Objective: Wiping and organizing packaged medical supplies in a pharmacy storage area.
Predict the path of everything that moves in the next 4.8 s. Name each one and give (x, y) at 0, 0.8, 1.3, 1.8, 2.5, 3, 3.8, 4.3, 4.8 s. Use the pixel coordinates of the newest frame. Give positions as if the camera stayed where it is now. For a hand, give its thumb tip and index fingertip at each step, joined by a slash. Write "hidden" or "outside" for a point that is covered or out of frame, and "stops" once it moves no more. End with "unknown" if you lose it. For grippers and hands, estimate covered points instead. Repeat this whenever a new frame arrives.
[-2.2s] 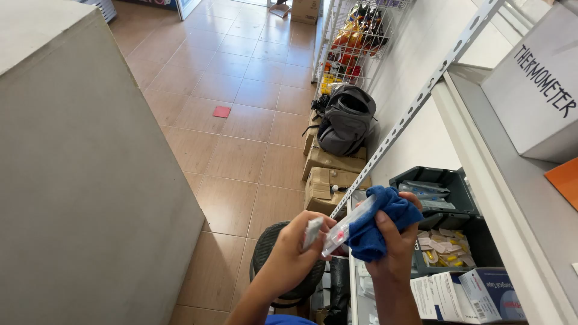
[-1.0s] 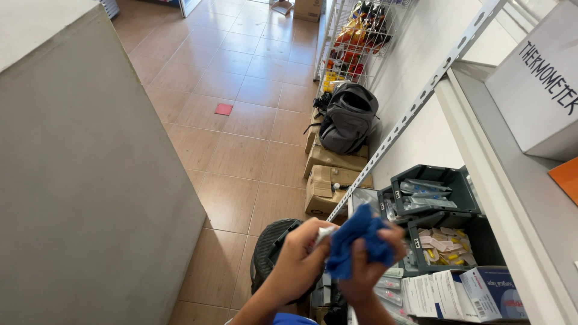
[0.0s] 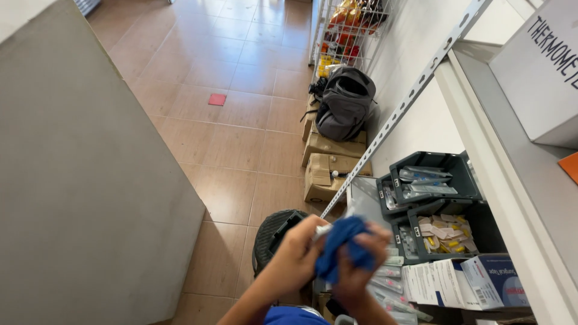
blue cloth: (343, 246) (341, 254) (339, 241) (318, 244) (339, 227) (323, 245) (329, 224) (320, 263) (308, 243)
clear cannula packet with pink cap: (322, 231) (288, 237) (318, 225) (302, 220) (277, 230) (291, 227) (281, 234) (298, 247) (283, 232)
left hand: (326, 237)/(330, 233) (296, 239)/(288, 239) (325, 225)/(327, 228) (316, 246)/(314, 215) (298, 235)/(290, 214) (313, 238)/(307, 218) (301, 229)/(293, 221) (325, 272)/(313, 227) (307, 239)/(298, 234)
right hand: (343, 245)/(364, 239) (346, 246)/(353, 240) (341, 240)/(348, 229) (319, 279)/(319, 232) (344, 227)/(360, 209) (336, 250)/(340, 221) (337, 230)/(358, 198) (326, 256)/(333, 221) (303, 276)/(315, 245)

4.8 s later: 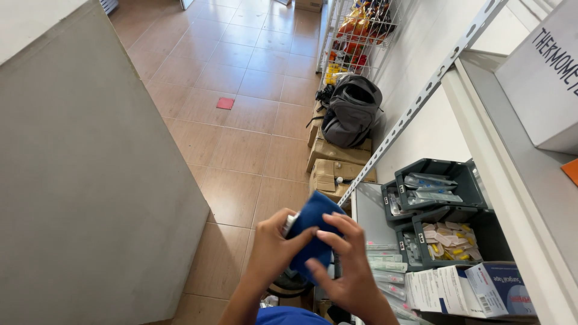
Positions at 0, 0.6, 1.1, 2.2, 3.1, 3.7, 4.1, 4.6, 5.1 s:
blue cloth: (314, 233) (322, 244) (326, 240) (345, 259) (320, 262) (383, 239) (369, 224) (364, 228) (339, 241)
clear cannula packet with pink cap: (290, 222) (304, 243) (294, 238) (343, 227) (310, 207) (327, 210) (364, 196) (356, 201) (362, 199)
left hand: (313, 229)/(304, 224) (326, 263)/(318, 223) (328, 251)/(312, 219) (330, 226)/(356, 209) (312, 221)/(320, 183) (282, 195)/(293, 191) (329, 219)/(336, 211) (328, 225)/(337, 220) (326, 219)/(335, 209)
right hand: (308, 263)/(322, 232) (315, 258)/(326, 217) (316, 260)/(341, 207) (338, 260)/(361, 233) (310, 255)/(325, 230) (365, 231)/(398, 217) (353, 221)/(373, 198) (352, 221)/(366, 204) (328, 236)/(342, 216)

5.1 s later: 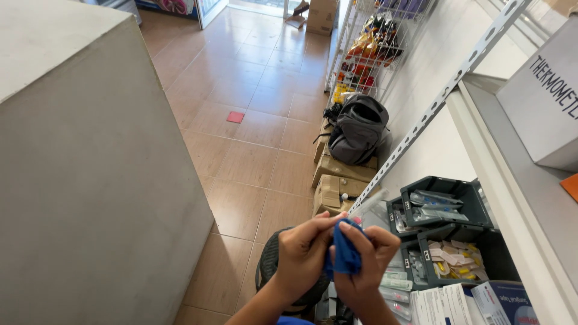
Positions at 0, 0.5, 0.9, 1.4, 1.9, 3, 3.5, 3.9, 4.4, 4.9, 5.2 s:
blue cloth: (344, 249) (346, 236) (375, 220) (354, 231) (347, 241) (370, 237) (360, 261) (349, 273) (396, 252) (412, 256) (365, 270)
clear cannula packet with pink cap: (367, 209) (357, 201) (359, 205) (352, 198) (356, 205) (350, 231) (358, 236) (350, 233) (374, 231) (387, 241) (382, 225)
left hand: (331, 227)/(340, 217) (330, 224)/(335, 214) (334, 230)/(339, 218) (326, 226)/(333, 220) (324, 229)/(317, 221) (317, 239)/(310, 231) (324, 236)/(327, 234) (332, 243)/(329, 228) (357, 256)/(365, 225) (363, 260)/(378, 234) (349, 245)/(365, 221)
right hand: (333, 245)/(347, 225) (338, 235)/(351, 217) (371, 213)/(383, 197) (353, 216)/(354, 199) (341, 229)/(346, 210) (364, 230)/(375, 214) (353, 257)/(376, 220) (345, 260)/(354, 236) (397, 241)/(419, 228) (421, 242)/(435, 232) (355, 260)/(379, 250)

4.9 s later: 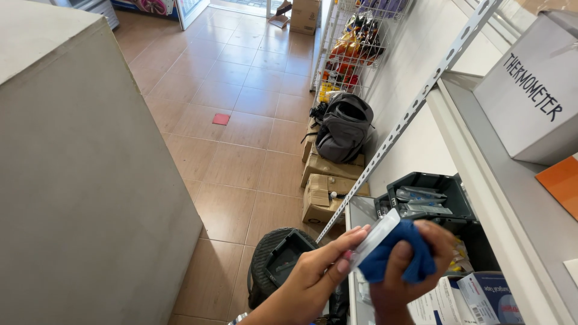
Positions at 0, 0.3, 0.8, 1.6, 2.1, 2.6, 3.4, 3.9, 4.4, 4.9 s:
blue cloth: (397, 253) (353, 269) (391, 251) (334, 250) (349, 232) (331, 245) (364, 221) (359, 238) (346, 255) (373, 254)
clear cannula packet with pink cap: (373, 238) (368, 223) (332, 229) (357, 213) (331, 230) (344, 209) (337, 230) (311, 212) (279, 251) (296, 254)
left hand: (350, 259)/(365, 232) (336, 244)/(352, 220) (319, 242)/(322, 222) (314, 240)/(320, 205) (314, 236)/(318, 207) (311, 241)/(320, 206) (312, 244)/(304, 207) (278, 219)/(290, 215) (265, 255)/(269, 252) (294, 257)/(294, 251)
right hand: (406, 238)/(419, 228) (343, 259)/(366, 248) (391, 256)/(418, 241) (329, 257)/(333, 228) (345, 233)/(353, 206) (325, 251)/(330, 221) (364, 221)/(365, 194) (357, 238)/(362, 214) (344, 259)/(344, 233) (373, 255)/(375, 232)

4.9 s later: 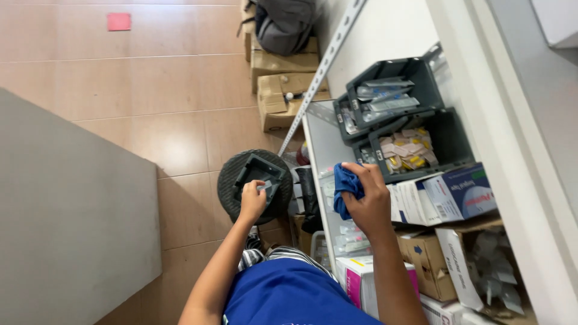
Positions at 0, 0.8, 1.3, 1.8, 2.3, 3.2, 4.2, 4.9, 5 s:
blue cloth: (347, 189) (387, 201) (381, 200) (379, 200) (383, 195) (343, 248) (323, 260) (287, 265) (286, 267)
bunch of clear cannula packets: (329, 183) (361, 178) (352, 174) (359, 179) (382, 215) outside hidden hidden hidden
clear cannula packet with pink cap: hidden hidden hidden hidden hidden (309, 236) (317, 216) (280, 193) (280, 197)
left hand: (263, 190)/(262, 184) (349, 204)/(345, 176) (347, 196)/(351, 180) (351, 195)/(356, 180) (358, 204)/(358, 190) (295, 253)/(304, 231) (300, 272)/(301, 257) (268, 243)/(271, 228) (270, 243)/(271, 219)
right hand: (346, 188)/(347, 164) (384, 197)/(393, 180) (377, 196)/(385, 177) (375, 197)/(384, 177) (385, 189)/(404, 171) (330, 237)/(348, 194) (313, 246)/(336, 226) (272, 288)/(288, 255) (277, 283)/(283, 261)

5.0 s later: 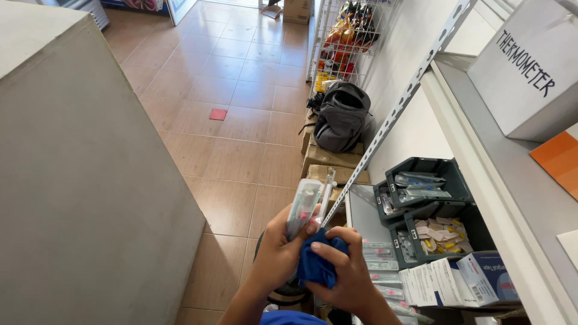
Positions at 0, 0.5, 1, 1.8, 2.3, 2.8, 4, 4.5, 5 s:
blue cloth: (319, 258) (357, 273) (376, 249) (332, 246) (345, 235) (345, 244) (385, 220) (376, 221) (370, 228)
bunch of clear cannula packets: (303, 207) (258, 194) (264, 196) (296, 219) (306, 221) (302, 228) (303, 218) (311, 222) (324, 228)
clear cannula packet with pink cap: (325, 199) (311, 226) (325, 230) (363, 209) (362, 201) (371, 208) (354, 212) (352, 212) (357, 212)
left hand: (315, 222)/(317, 210) (284, 208)/(288, 205) (289, 216)/(290, 206) (321, 233)/(317, 224) (320, 230)/(316, 214) (321, 232)/(321, 222) (321, 228)/(320, 216) (321, 228)/(314, 208) (324, 234)/(328, 218)
right hand: (307, 279)/(319, 244) (344, 257)/(358, 240) (365, 235)/(377, 220) (320, 242)/(334, 230) (338, 228)/(350, 216) (335, 235)/(349, 222) (382, 203)/(395, 196) (371, 206)/(385, 196) (361, 212)/(376, 203)

